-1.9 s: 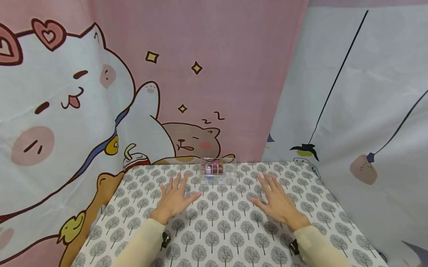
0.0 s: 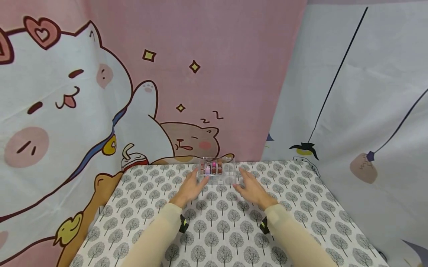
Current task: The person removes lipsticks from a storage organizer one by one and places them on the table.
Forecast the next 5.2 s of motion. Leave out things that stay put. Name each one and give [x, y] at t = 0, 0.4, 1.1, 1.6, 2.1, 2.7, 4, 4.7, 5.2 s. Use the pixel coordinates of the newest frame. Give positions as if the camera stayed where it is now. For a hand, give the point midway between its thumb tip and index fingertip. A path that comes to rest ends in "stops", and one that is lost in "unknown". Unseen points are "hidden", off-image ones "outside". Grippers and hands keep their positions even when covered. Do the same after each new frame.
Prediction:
clear plastic lipstick organizer: [218, 171] [218, 171] [218, 171] [218, 173] [219, 177] [220, 182] [220, 197] [221, 202] [221, 203]
dark red lipstick with clear cap: [220, 171] [220, 171] [220, 171] [220, 173] [221, 177] [222, 182] [224, 196] [224, 200] [224, 201]
red-brown lipstick with clear cap: [214, 171] [214, 171] [214, 171] [215, 173] [215, 177] [216, 183] [217, 197] [217, 201] [217, 201]
peach-brown lipstick: [220, 165] [220, 165] [220, 166] [220, 168] [221, 172] [222, 176] [224, 190] [224, 192] [224, 193]
left hand: [208, 172] [209, 172] [208, 173] [207, 175] [206, 179] [206, 183] [206, 197] [206, 200] [206, 201]
right hand: [242, 176] [239, 176] [239, 177] [240, 177] [241, 182] [244, 189] [245, 201] [245, 206] [245, 206]

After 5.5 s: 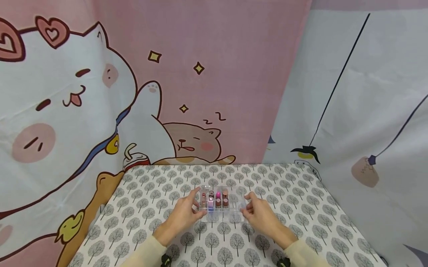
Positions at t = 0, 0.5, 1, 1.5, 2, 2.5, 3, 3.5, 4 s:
left hand: [208, 200] [214, 198] stops
right hand: [247, 207] [249, 202] [244, 196] [234, 199] [230, 201] [228, 202] [228, 203] [229, 201] [230, 196]

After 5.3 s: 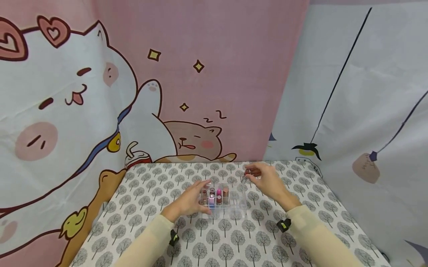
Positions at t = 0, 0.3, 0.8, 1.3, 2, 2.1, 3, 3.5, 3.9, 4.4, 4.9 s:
dark red lipstick with clear cap: [247, 174] [254, 171] [258, 176] [258, 182] [255, 185] stops
right hand: [251, 172] [259, 170] [263, 176] [261, 182] [259, 185] [259, 185] [257, 187] [257, 185] [256, 182] [241, 188] [228, 197]

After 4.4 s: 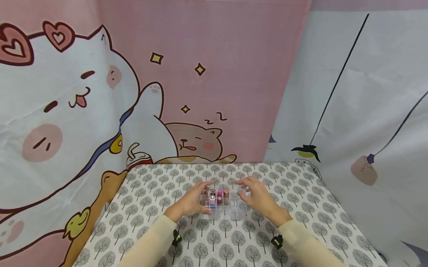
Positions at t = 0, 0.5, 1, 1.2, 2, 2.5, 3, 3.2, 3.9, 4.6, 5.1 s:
red-brown lipstick with clear cap: [219, 200] [219, 200] [219, 199] [220, 200] [220, 199] [220, 199] [220, 198] [221, 197] [221, 193] [228, 189] [235, 185]
right hand: [241, 189] [229, 198] [224, 200] [224, 201] [224, 201] [224, 201] [224, 201] [224, 199] [224, 195] [231, 190] [239, 185]

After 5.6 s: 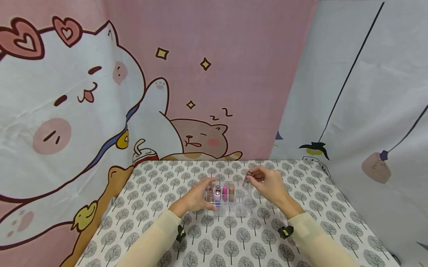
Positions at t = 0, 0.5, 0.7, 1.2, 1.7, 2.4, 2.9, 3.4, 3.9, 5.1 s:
red-brown lipstick with clear cap: [248, 177] [258, 174] [262, 172] [271, 173] [271, 180] [268, 184] [268, 186] [268, 186] [268, 186] hidden
right hand: [253, 176] [263, 173] [268, 171] [276, 172] [276, 179] [273, 184] [273, 186] [272, 186] [272, 183] [256, 182]

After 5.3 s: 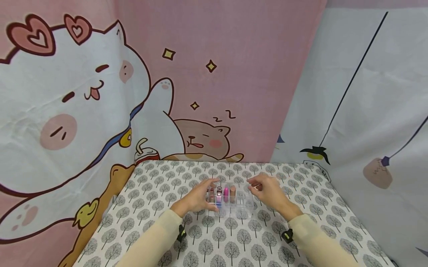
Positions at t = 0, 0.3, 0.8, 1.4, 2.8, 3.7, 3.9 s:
right hand: [253, 186] [249, 187] [241, 191] [237, 192] [237, 193] [239, 187] [240, 186]

